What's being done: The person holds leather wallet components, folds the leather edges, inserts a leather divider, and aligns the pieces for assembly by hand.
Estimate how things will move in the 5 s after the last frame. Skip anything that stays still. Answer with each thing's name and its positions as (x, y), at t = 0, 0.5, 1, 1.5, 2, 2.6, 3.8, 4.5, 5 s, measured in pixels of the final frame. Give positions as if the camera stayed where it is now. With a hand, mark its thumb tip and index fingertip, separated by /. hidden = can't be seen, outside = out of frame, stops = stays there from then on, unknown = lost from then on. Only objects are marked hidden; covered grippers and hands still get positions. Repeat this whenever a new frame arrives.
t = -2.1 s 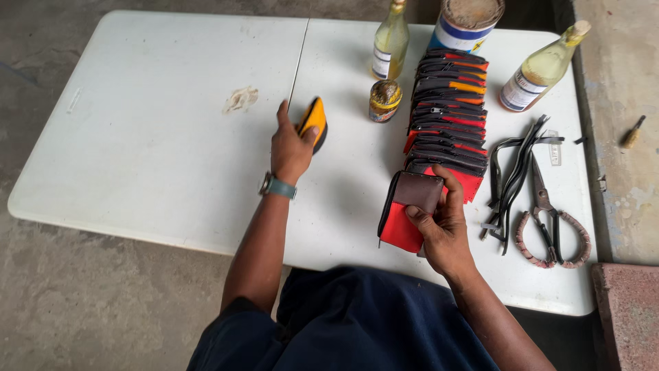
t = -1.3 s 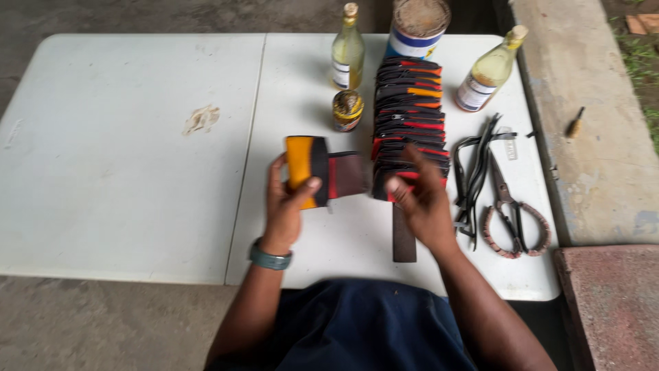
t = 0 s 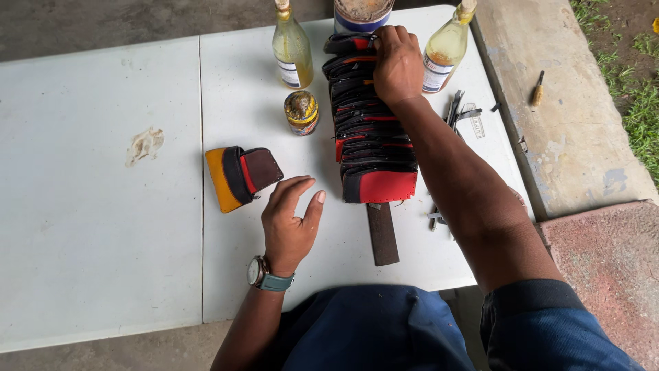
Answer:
red and black leather pouch: (352, 43) (400, 73) (480, 123) (431, 170) (391, 193) (374, 215) (362, 231) (333, 237) (359, 234)
bunch of black zipper strips: (454, 111) (454, 111) (454, 111) (454, 111) (454, 111) (454, 111) (449, 177) (369, 228) (321, 214)
scissors with wrapped handles: (493, 194) (493, 194) (493, 194) (493, 194) (493, 194) (467, 234) (534, 244) stops
left hand: (322, 194)/(312, 180) (366, 191)/(352, 167) (398, 163)/(398, 149) (411, 195)/(404, 147) (391, 179)/(388, 166) (372, 200)/(368, 184) (358, 215)/(348, 192) (327, 223)/(312, 196) (366, 242)/(366, 196)
right hand: (380, 40)/(380, 35) (438, 85)/(432, 78) (509, 140)/(500, 136) (467, 193)/(453, 183) (426, 240)/(429, 238) (474, 214)/(495, 190) (446, 153)/(465, 124) (382, 233)/(380, 207) (386, 250)/(396, 235)

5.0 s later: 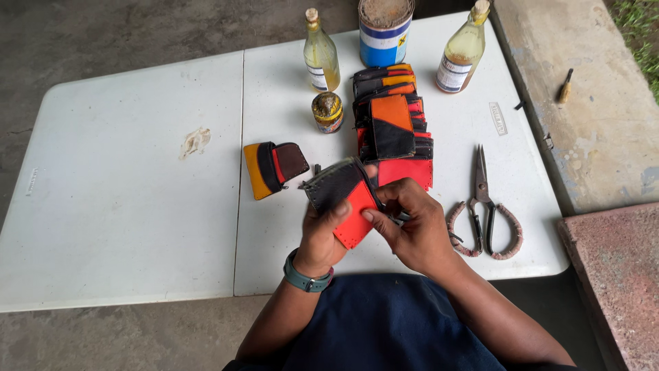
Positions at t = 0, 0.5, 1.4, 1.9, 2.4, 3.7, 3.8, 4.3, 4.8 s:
red and black leather pouch: (343, 201) (389, 154) (404, 182) (403, 187) (401, 184) (408, 191) (408, 193) (400, 188) (400, 197)
left hand: (343, 203)/(349, 168) (385, 200)/(357, 137) (390, 197)/(395, 141) (397, 196)/(395, 149) (398, 195)/(383, 151) (407, 202)/(397, 161) (408, 203)/(398, 162) (402, 198)/(400, 151) (396, 179)/(398, 157)
right hand: (369, 218)/(379, 205) (411, 178)/(405, 163) (422, 188)/(426, 176) (419, 197)/(423, 174) (417, 196)/(428, 168) (418, 191)/(429, 169) (418, 187)/(430, 168) (418, 181)/(415, 156) (408, 185)/(407, 169)

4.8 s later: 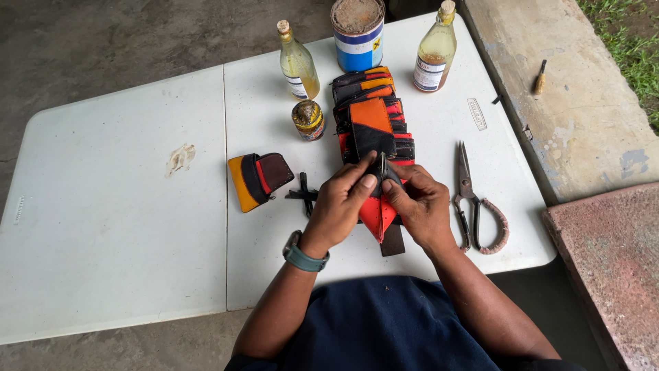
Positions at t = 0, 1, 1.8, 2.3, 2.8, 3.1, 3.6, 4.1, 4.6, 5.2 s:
red and black leather pouch: (379, 198) (378, 205) (384, 218) (377, 207) (376, 208) (374, 209) (378, 202) (376, 188) (379, 194) (375, 194)
left hand: (373, 180)/(374, 157) (374, 184)/(376, 165) (374, 190)/(374, 185) (359, 208)/(371, 202) (370, 211)/(362, 211) (366, 206)/(356, 211) (376, 209)/(375, 182) (376, 206)/(370, 167) (381, 183)/(385, 171) (379, 212)/(375, 175)
right hand: (386, 184)/(385, 169) (380, 192)/(380, 166) (385, 189)/(384, 184) (384, 245)/(393, 165) (389, 211)/(376, 172) (384, 212)/(375, 174) (386, 215)/(378, 162) (382, 216)/(384, 132) (396, 211)/(389, 180) (405, 208)/(395, 190)

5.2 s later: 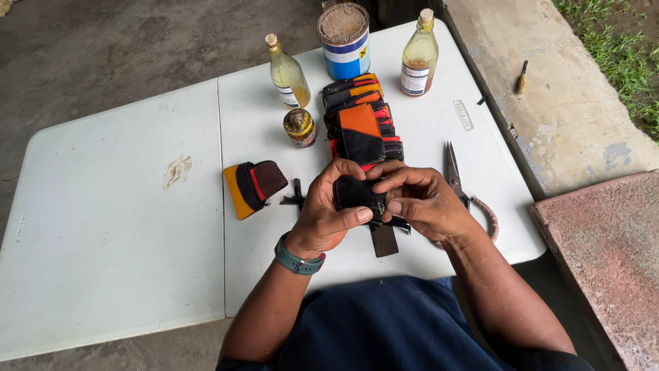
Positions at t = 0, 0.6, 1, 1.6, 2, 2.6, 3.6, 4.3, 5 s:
red and black leather pouch: (360, 195) (359, 197) (361, 198) (361, 202) (363, 207) (364, 213) (355, 207) (349, 209) (350, 213)
left hand: (365, 213)/(360, 177) (374, 214)/(368, 190) (377, 210)/(370, 190) (364, 225)/(359, 203) (368, 230)/(361, 211) (370, 239)/(362, 228) (366, 223)/(355, 201) (360, 220)/(347, 204) (351, 204)/(347, 192)
right hand: (391, 207)/(381, 190) (386, 210)/(382, 194) (387, 207)/(383, 193) (387, 218)/(359, 174) (383, 227)/(358, 186) (387, 235)/(360, 196) (381, 216)/(363, 189) (374, 222)/(356, 197) (385, 207)/(364, 188)

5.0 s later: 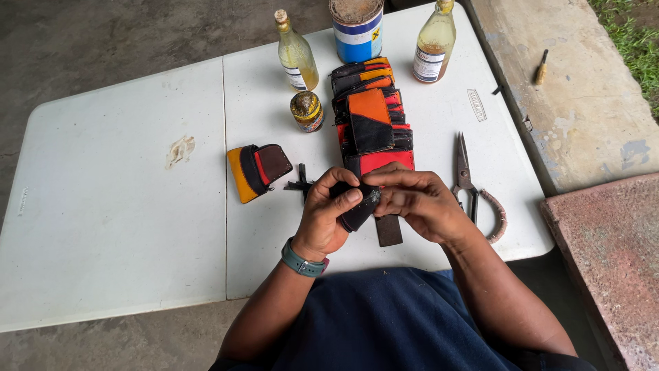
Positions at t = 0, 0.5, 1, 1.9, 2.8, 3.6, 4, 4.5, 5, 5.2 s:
red and black leather pouch: (356, 204) (347, 179) (351, 172) (362, 178) (371, 188) (372, 195) (372, 202) (373, 201) (375, 207) (373, 211)
left hand: (357, 195)/(354, 183) (361, 201)/(352, 193) (359, 199)/(342, 173) (359, 179)/(357, 148) (365, 174)/(366, 167) (359, 179)/(371, 156) (363, 178)/(367, 168) (357, 178)/(366, 162) (362, 176)/(364, 173) (363, 177)/(358, 179)
right hand: (393, 199)/(372, 179) (379, 197)/(399, 174) (392, 185)/(400, 153) (365, 224)/(374, 152) (381, 182)/(370, 161) (381, 180)/(375, 155) (377, 187)/(373, 166) (378, 181)/(384, 146) (376, 184)/(375, 173) (372, 193)/(375, 176)

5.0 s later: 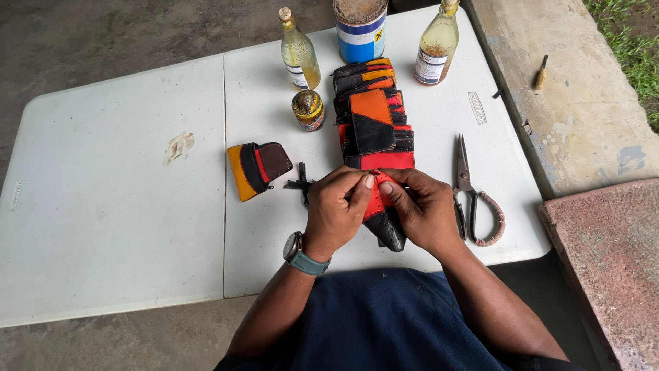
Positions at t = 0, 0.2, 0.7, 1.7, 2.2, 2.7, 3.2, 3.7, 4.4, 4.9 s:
red and black leather pouch: (381, 208) (378, 212) (380, 211) (392, 203) (387, 205) (385, 207) (385, 205) (386, 168) (369, 170) (386, 178)
left hand: (370, 177)/(370, 174) (370, 178)/(365, 180) (367, 207)/(381, 199) (386, 197)/(367, 201) (381, 209)/(360, 207) (384, 223)/(384, 179) (382, 207)/(382, 173) (381, 181)/(366, 136) (381, 188)/(379, 171) (382, 197)/(371, 188)
right hand: (382, 186)/(381, 175) (378, 194)/(381, 178) (396, 236)/(397, 192) (396, 203)/(403, 206) (391, 209)/(392, 207) (392, 200)/(394, 199) (387, 201)/(386, 194) (393, 193)/(394, 158) (391, 188)/(387, 165) (396, 205)/(383, 158)

